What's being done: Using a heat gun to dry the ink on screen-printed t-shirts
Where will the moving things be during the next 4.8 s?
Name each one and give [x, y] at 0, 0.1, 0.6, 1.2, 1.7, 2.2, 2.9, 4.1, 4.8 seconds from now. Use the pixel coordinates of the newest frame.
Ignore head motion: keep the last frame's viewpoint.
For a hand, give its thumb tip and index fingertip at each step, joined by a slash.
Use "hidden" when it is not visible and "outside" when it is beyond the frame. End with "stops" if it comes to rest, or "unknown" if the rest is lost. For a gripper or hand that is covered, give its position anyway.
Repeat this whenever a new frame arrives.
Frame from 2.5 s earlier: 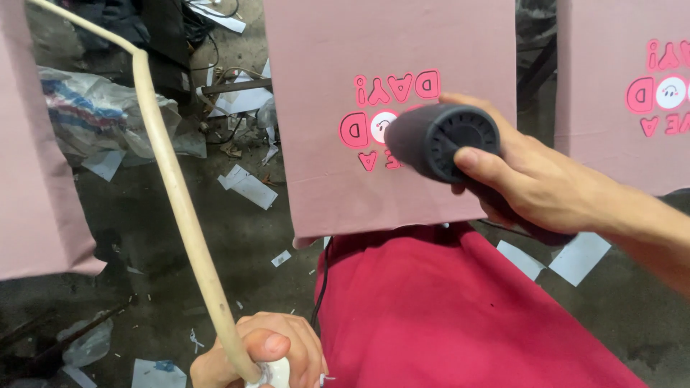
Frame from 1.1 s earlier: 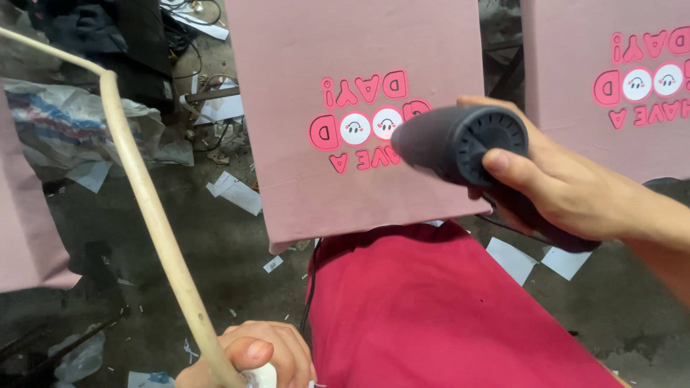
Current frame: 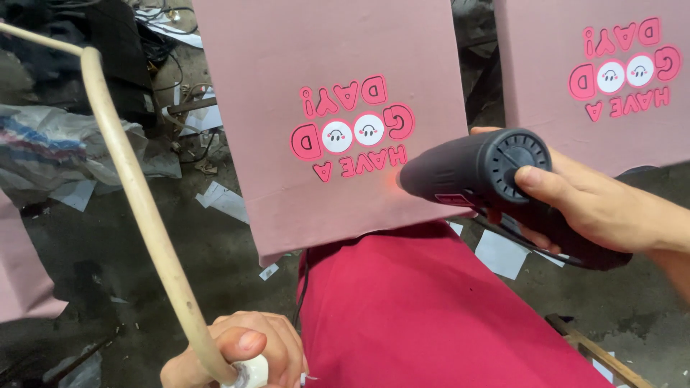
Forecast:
black heat gun: [496, 181] [496, 166] [503, 105] [473, 114] [480, 146] [427, 137] [375, 132] [346, 127] [373, 142]
cream extension cord with white socket: [149, 228] [150, 228] [131, 232] [110, 228] [115, 208] [72, 229] [53, 261] [29, 243] [41, 213]
left hand: [241, 358]/[258, 339] [240, 357]/[256, 339] [227, 362]/[244, 344] [213, 365]/[228, 339] [210, 345]/[225, 331] [180, 368]/[185, 347] [154, 381]/[158, 375] [170, 384]/[136, 342] [187, 365]/[136, 314]
right hand: [515, 167]/[472, 135] [516, 157]/[474, 133] [518, 97]/[497, 154] [485, 110]/[455, 82] [495, 142]/[462, 111] [437, 133]/[421, 140] [373, 129]/[351, 117] [344, 125]/[342, 102] [385, 136]/[360, 104]

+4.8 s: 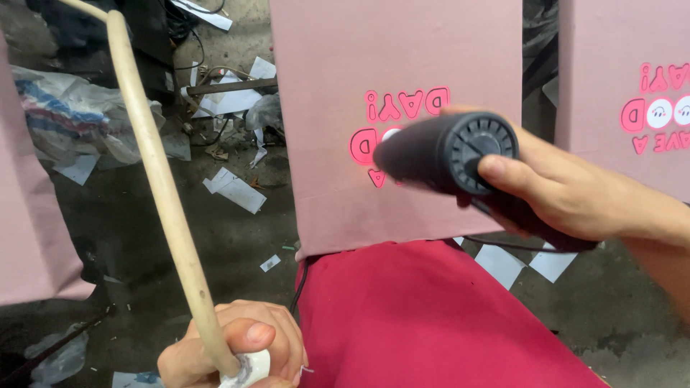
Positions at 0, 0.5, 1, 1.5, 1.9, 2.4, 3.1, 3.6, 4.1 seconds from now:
black heat gun: [458, 160] [450, 110] [479, 67] [486, 112] [493, 106] [490, 83] [526, 98] [524, 108] [557, 76]
cream extension cord with white socket: [169, 210] [175, 194] [185, 188] [182, 185] [178, 181] [183, 178] [211, 173] [222, 168] [226, 207]
left hand: [298, 375]/[271, 324] [308, 354]/[277, 302] [315, 345]/[284, 297] [315, 347]/[287, 295] [317, 343]/[289, 292] [314, 345]/[290, 292] [318, 341]/[308, 286] [341, 333]/[323, 281] [306, 362]/[326, 327]
right hand: [481, 156]/[443, 118] [467, 99]/[430, 104] [488, 57]/[476, 68] [500, 95]/[482, 135] [510, 98]/[494, 117] [501, 76]/[476, 69] [541, 89]/[507, 131] [551, 98]/[523, 142] [577, 74]/[528, 100]

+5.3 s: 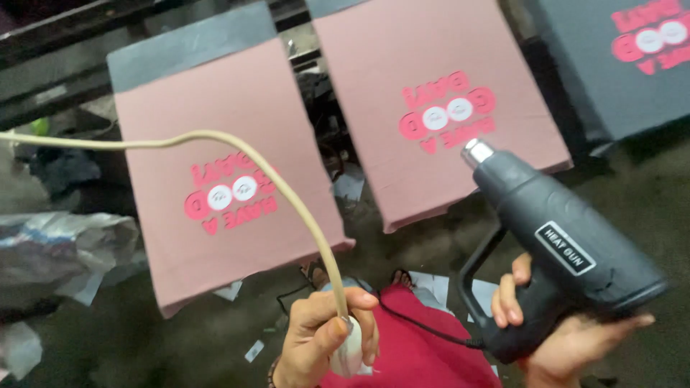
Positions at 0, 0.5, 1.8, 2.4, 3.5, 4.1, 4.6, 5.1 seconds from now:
black heat gun: [555, 248] [677, 151] [501, 93] [596, 77] [563, 56] [562, 33] [542, 54] [514, 49]
cream extension cord with white socket: [282, 189] [385, 171] [351, 142] [350, 124] [343, 112] [344, 111] [350, 110] [337, 124]
left hand: [341, 322]/[373, 299] [481, 276]/[504, 260] [457, 207]/[470, 181] [441, 190]/[458, 167] [411, 173]/[428, 146] [408, 170]/[422, 137] [411, 165]/[426, 135] [411, 183]/[424, 152]
right hand: [643, 325]/[523, 280] outside/[645, 152] [538, 91]/[506, 103] [639, 72]/[582, 93] [607, 46]/[543, 77] [602, 23]/[547, 51] [582, 43]/[534, 74] [548, 44]/[513, 65]

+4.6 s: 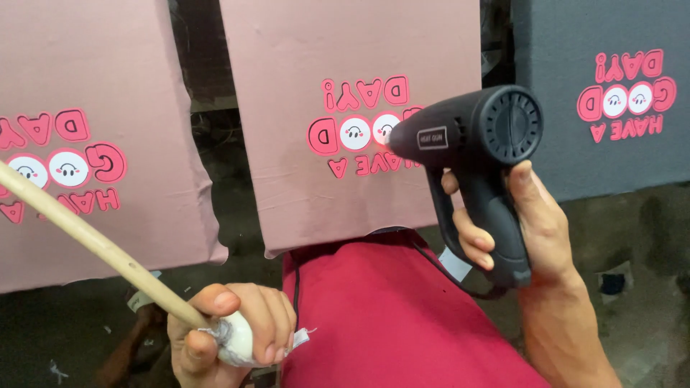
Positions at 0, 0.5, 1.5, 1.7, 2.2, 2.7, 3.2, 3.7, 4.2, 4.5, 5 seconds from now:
black heat gun: [477, 145] [443, 130] [354, 116] [363, 128] [391, 81] [394, 45] [519, 42] [373, 52] [526, 78] [417, 100] [496, 124]
cream extension cord with white socket: [95, 242] [79, 250] [26, 268] [32, 255] [29, 237] [25, 235] [56, 213] [55, 232] [134, 146] [93, 121] [128, 192]
left hand: [198, 338]/[229, 301] [199, 353]/[230, 314] [179, 369]/[211, 332] [183, 361]/[215, 325] [189, 349]/[218, 312] [184, 346]/[216, 310] [197, 326]/[229, 291] [216, 344]/[244, 309] [277, 289]/[312, 255] [283, 300]/[316, 266] [311, 314]/[340, 278]
right hand: [521, 162]/[461, 161] [479, 155]/[439, 142] [393, 118]/[359, 122] [397, 137]/[366, 140] [423, 94]/[390, 90] [431, 50]/[394, 61] [574, 43]/[499, 55] [420, 60]/[375, 81] [569, 89]/[505, 95] [450, 108]/[414, 104] [541, 156]/[477, 145]

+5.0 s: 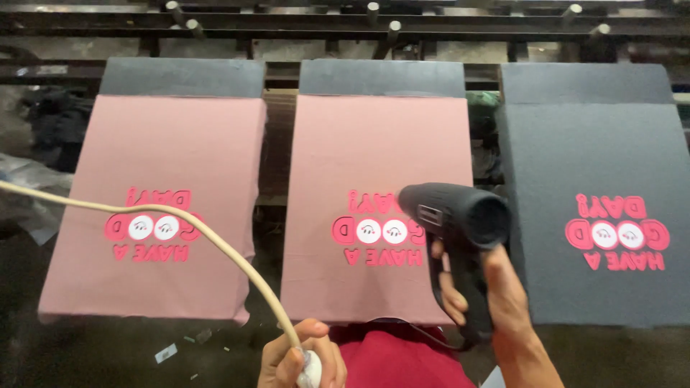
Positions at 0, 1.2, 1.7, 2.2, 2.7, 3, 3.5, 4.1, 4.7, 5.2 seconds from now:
black heat gun: [458, 228] outside outside outside outside outside outside outside outside outside
cream extension cord with white socket: [210, 233] [627, 268] [599, 239] [527, 207] [584, 169] [544, 193] [526, 207] [534, 201] [504, 213] [504, 200]
left hand: [299, 353]/[327, 327] outside/[649, 335] outside outside/[686, 331] [673, 353]/[668, 330] [619, 370]/[611, 345] [603, 361]/[586, 347] [601, 363]/[587, 341] [575, 357]/[563, 334] [574, 351]/[562, 330]
right hand: [487, 253]/[450, 244] outside outside unknown

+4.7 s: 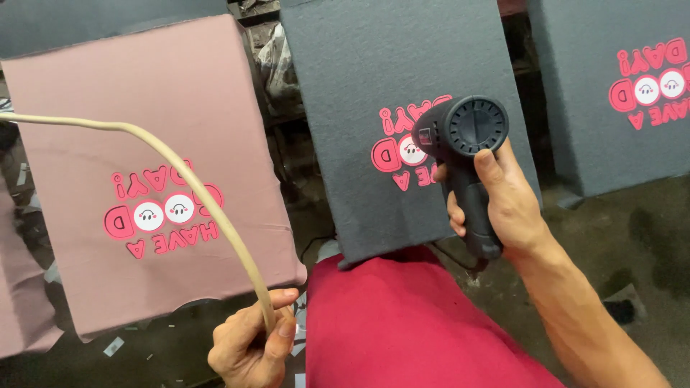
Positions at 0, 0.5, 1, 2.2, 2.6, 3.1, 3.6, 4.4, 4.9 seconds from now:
black heat gun: [460, 143] [441, 124] [491, 140] [520, 160] [524, 118] [455, 110] [529, 68] outside outside
cream extension cord with white socket: [191, 178] [189, 162] [208, 161] [246, 150] [247, 136] [229, 138] [214, 149] hidden hidden
left hand: [291, 316]/[289, 292] [289, 311]/[289, 288] [298, 301]/[298, 278] [332, 278]/[328, 256] [338, 266]/[334, 242] [331, 266]/[328, 242] [320, 272]/[314, 250] unknown
right hand: [481, 151]/[461, 141] [465, 128]/[443, 131] [528, 146]/[468, 166] [559, 170]/[496, 184] [576, 118]/[501, 149] [495, 110]/[457, 117] [563, 65]/[507, 96] outside outside

